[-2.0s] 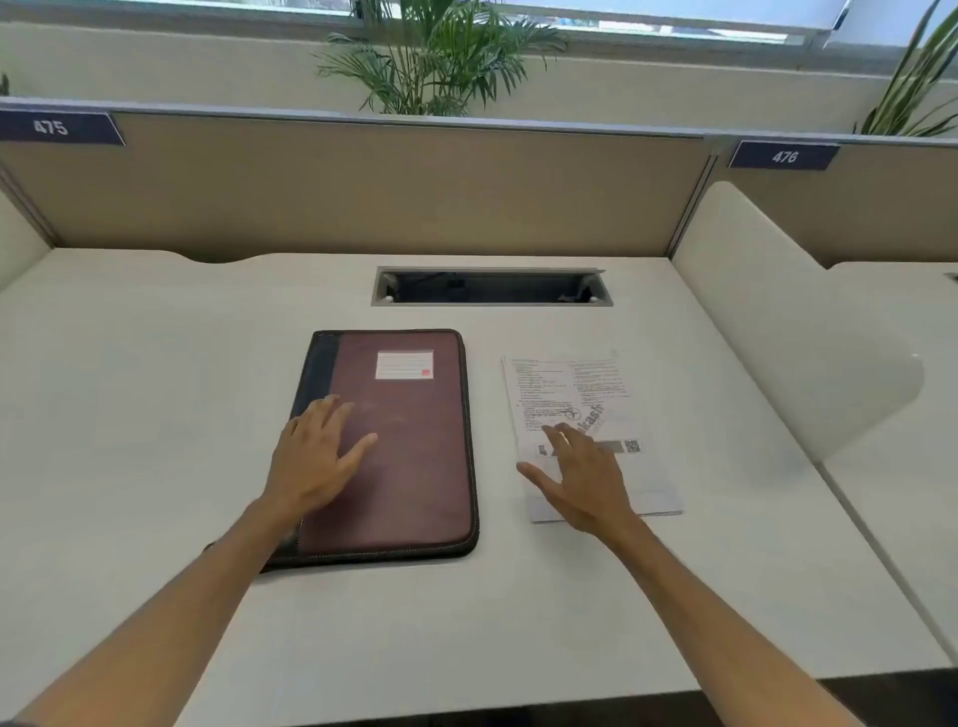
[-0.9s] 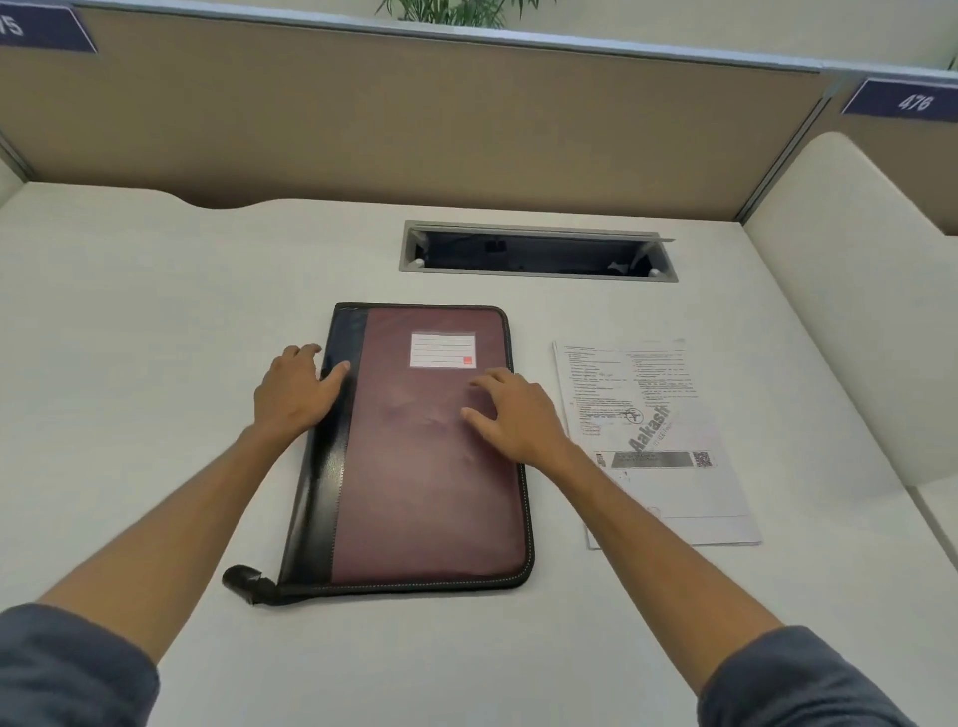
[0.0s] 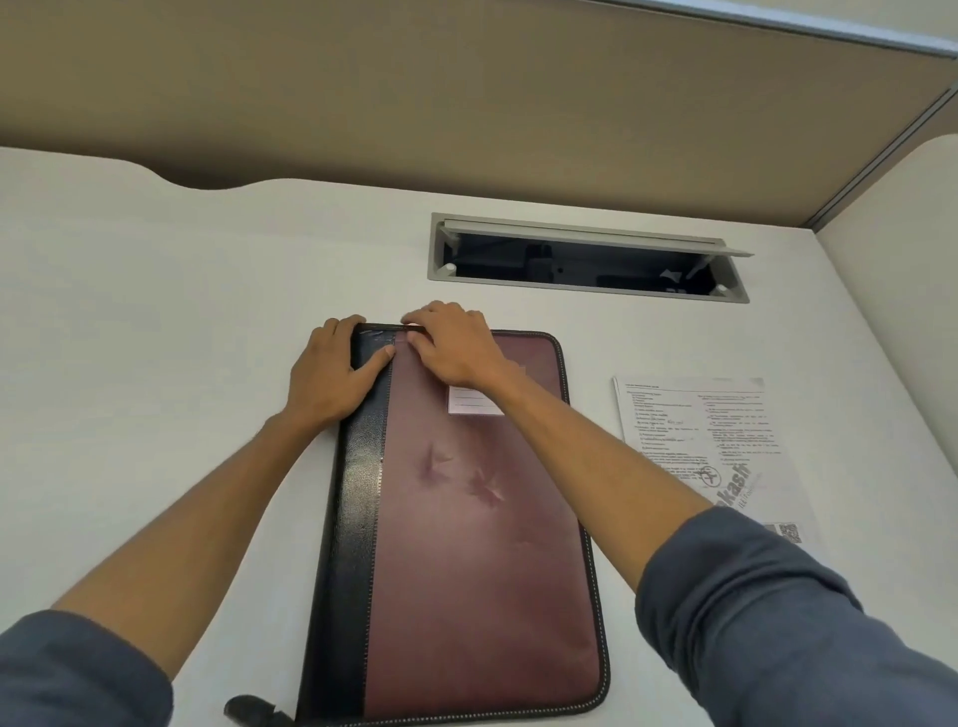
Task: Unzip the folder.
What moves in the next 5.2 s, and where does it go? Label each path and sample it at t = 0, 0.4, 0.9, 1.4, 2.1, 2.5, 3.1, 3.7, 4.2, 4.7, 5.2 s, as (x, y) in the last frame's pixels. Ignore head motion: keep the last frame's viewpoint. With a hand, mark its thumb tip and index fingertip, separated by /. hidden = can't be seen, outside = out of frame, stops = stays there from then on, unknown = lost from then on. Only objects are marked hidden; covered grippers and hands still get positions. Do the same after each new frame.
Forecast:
maroon and black zip folder: (455, 517) (460, 516) (464, 512) (463, 512) (455, 520) (453, 517) (447, 513) (444, 513) (448, 500) (451, 494) (457, 485)
left hand: (388, 346)/(361, 323) (391, 349)/(351, 316) (390, 349)/(341, 319) (388, 346)/(362, 319) (392, 350)/(368, 326) (386, 351)/(361, 325) (386, 353)/(360, 326) (516, 333)/(502, 337) (529, 322)/(524, 328) (525, 315)/(519, 321) (575, 501)/(583, 503)
right hand: (413, 329)/(405, 318) (388, 322)/(367, 330) (379, 312)/(356, 330) (388, 310)/(396, 320) (465, 314)/(472, 328) (442, 307)/(450, 318) (560, 332)/(553, 336) (566, 345)/(560, 346) (583, 409)/(577, 416) (607, 544)/(607, 553) (603, 533)/(597, 540)

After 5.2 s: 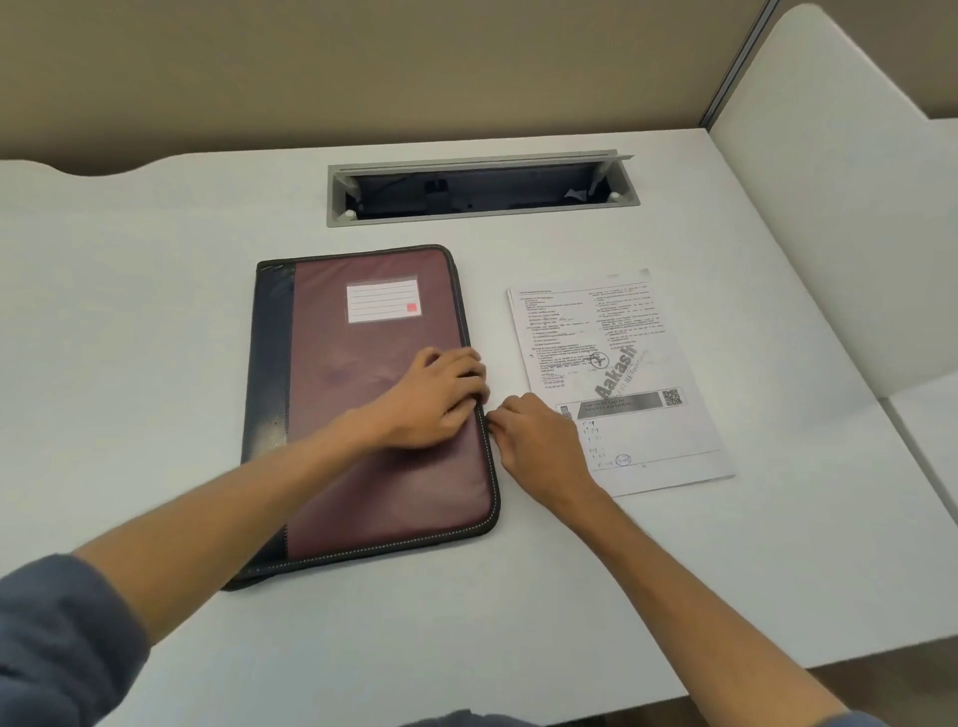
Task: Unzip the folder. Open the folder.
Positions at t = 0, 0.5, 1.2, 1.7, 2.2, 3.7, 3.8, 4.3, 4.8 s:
maroon and black zip folder: (364, 402) (364, 401) (370, 399) (365, 405) (368, 398) (387, 408) (388, 407) (310, 463) (259, 454)
left hand: (468, 397)/(479, 400) (465, 398)/(477, 401) (476, 466)/(494, 467) (468, 467)/(488, 470) (473, 467)/(491, 470) (334, 461)/(286, 402) (334, 458)/(290, 404) (290, 310)/(243, 222) outside
right hand: (491, 418)/(492, 428) (523, 528)/(523, 538) (492, 548)/(492, 560) (394, 578)/(394, 595) (291, 610)/(291, 632) (478, 494)/(511, 467) (481, 496)/(517, 465) (251, 524)/(286, 423) (256, 541)/(308, 449)

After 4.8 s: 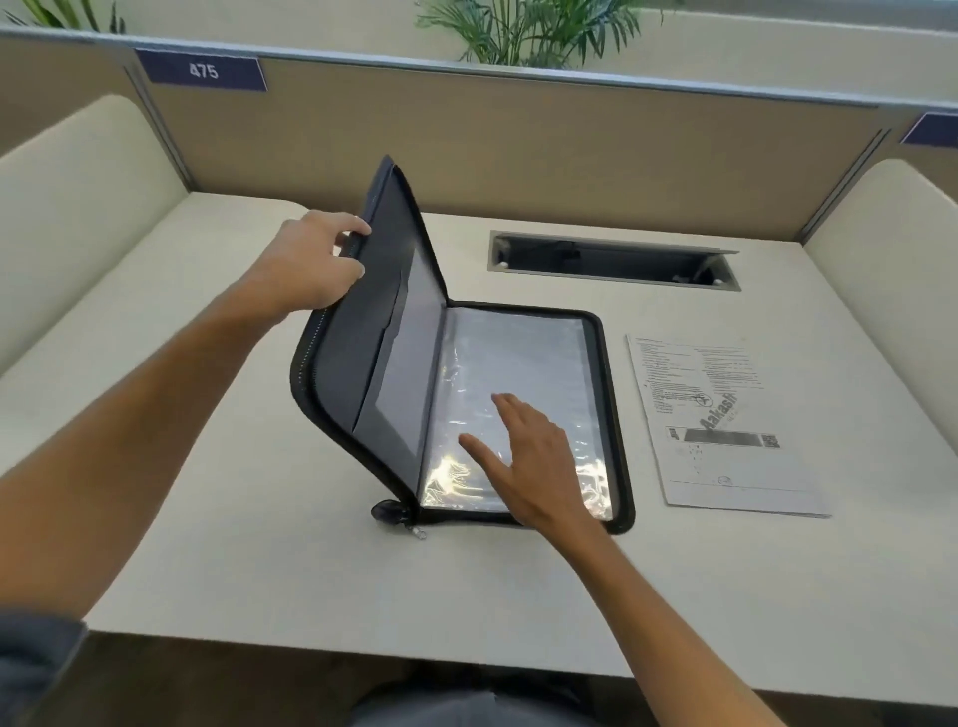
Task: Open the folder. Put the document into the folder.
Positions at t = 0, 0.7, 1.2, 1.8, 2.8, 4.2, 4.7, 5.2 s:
maroon and black zip folder: (449, 397) (430, 409) (433, 410) (440, 407) stops
printed paper document: (716, 417) (716, 417) (716, 417) (716, 417) (716, 417) (730, 384) (695, 357) (657, 347)
left hand: (353, 262)/(368, 224) (291, 375)/(265, 353) (298, 402)/(269, 375) (503, 426)/(493, 396) (671, 479)/(654, 439) (657, 392)/(639, 390) (620, 363)/(642, 352) (585, 352)/(608, 343)
right hand: (466, 436)/(494, 393) (507, 491)/(532, 442) (508, 490)/(536, 441) (685, 449)/(700, 423) (767, 460)/(804, 462) (812, 419)/(809, 403) (773, 391)/(768, 379) (728, 364)/(717, 354)

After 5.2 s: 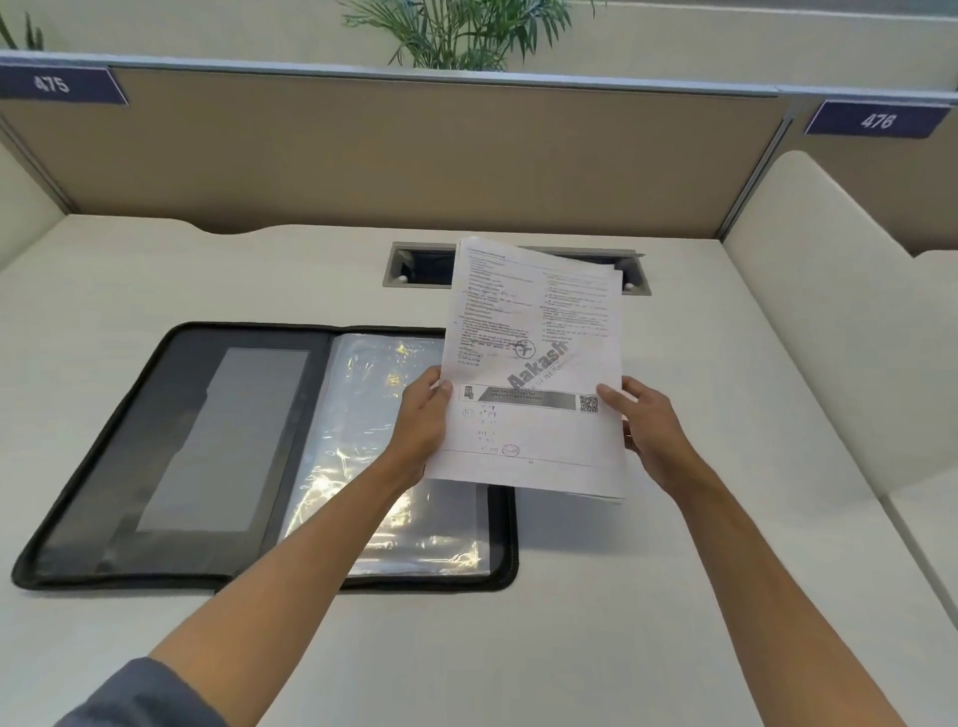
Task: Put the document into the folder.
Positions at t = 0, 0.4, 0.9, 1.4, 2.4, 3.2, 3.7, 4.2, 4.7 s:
printed paper document: (531, 370) (531, 373) (510, 390) (512, 397) (507, 355) (524, 326) (532, 290) (492, 224) (457, 202)
left hand: (445, 382)/(468, 371) (442, 377)/(464, 374) (415, 247)/(438, 234) (421, 257)/(448, 252) (450, 360)/(464, 339) (406, 365)/(395, 340) (408, 359)/(395, 354) (423, 327)/(420, 338) (424, 336)/(423, 337)
right hand: (598, 388)/(590, 377) (592, 391)/(584, 369) (576, 402)/(562, 382) (577, 409)/(563, 393) (563, 359)/(553, 352) (564, 328)/(560, 320) (567, 299)/(564, 286) (514, 248)/(516, 242) (471, 234)/(471, 229)

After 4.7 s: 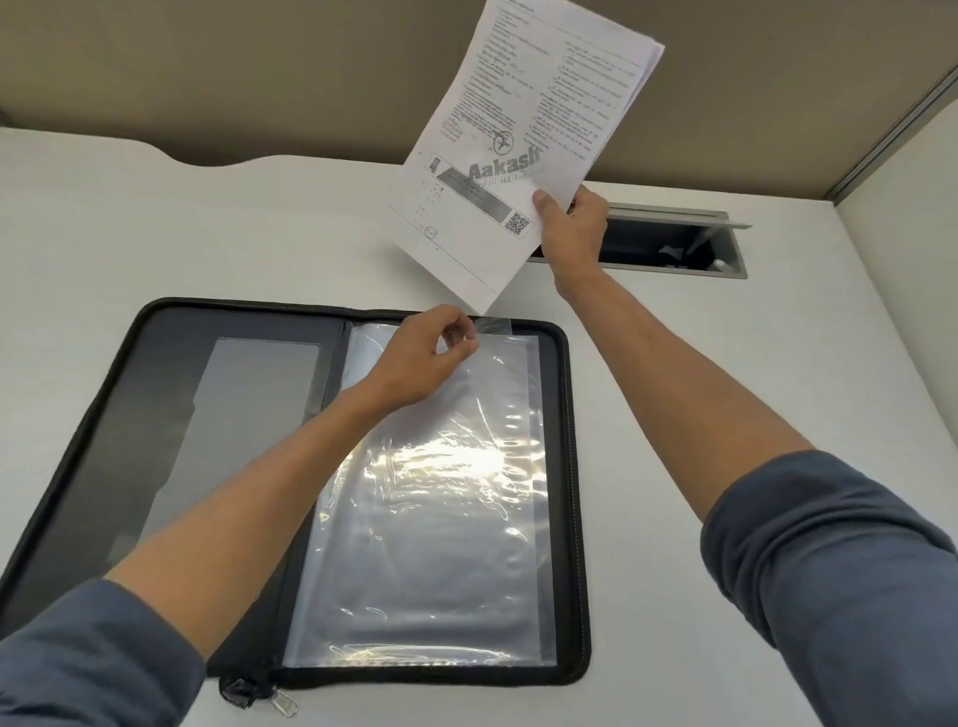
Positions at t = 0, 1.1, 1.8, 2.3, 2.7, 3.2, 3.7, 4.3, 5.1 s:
printed paper document: (518, 145) (476, 215) (459, 217) (440, 245) (439, 296) (437, 325) (438, 344) (438, 351) (430, 401)
left hand: (472, 342)/(470, 342) (367, 322)/(378, 328) (366, 319)/(374, 328) (369, 307)/(379, 307) (379, 273)/(376, 258) (371, 298)/(367, 282) (381, 270)/(369, 236) (385, 272)/(378, 222) (375, 285)/(381, 277)
right hand: (539, 198)/(537, 190) (520, 241)/(517, 232) (508, 236)/(502, 228) (494, 255)/(487, 244) (490, 297)/(484, 278) (507, 305)/(506, 294) (508, 294)/(512, 277) (519, 251)/(515, 240) (513, 284)/(506, 286)

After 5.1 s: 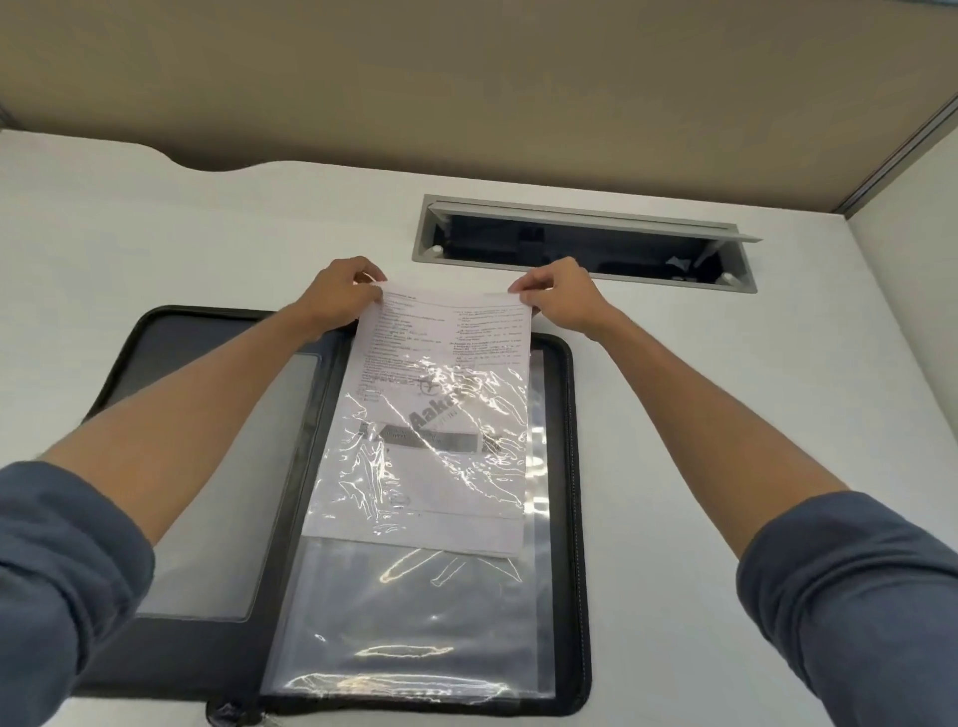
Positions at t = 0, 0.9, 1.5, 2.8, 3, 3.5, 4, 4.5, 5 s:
printed paper document: (431, 414) (411, 518) (410, 535) (416, 559) (415, 563) (450, 643) stops
left hand: (377, 294)/(383, 286) (405, 367)/(387, 325) (409, 385)/(395, 342) (418, 398)/(401, 358) (419, 397)/(400, 360) (405, 388)/(375, 336) (414, 481)/(373, 391) (464, 458)/(421, 369) (454, 451)/(416, 371)
right hand: (518, 295)/(511, 296) (485, 383)/(498, 344) (500, 378)/(503, 356) (491, 379)/(495, 371) (490, 378)/(494, 373) (500, 379)/(512, 335) (478, 472)/(518, 408) (524, 451)/(560, 392) (538, 407)/(566, 372)

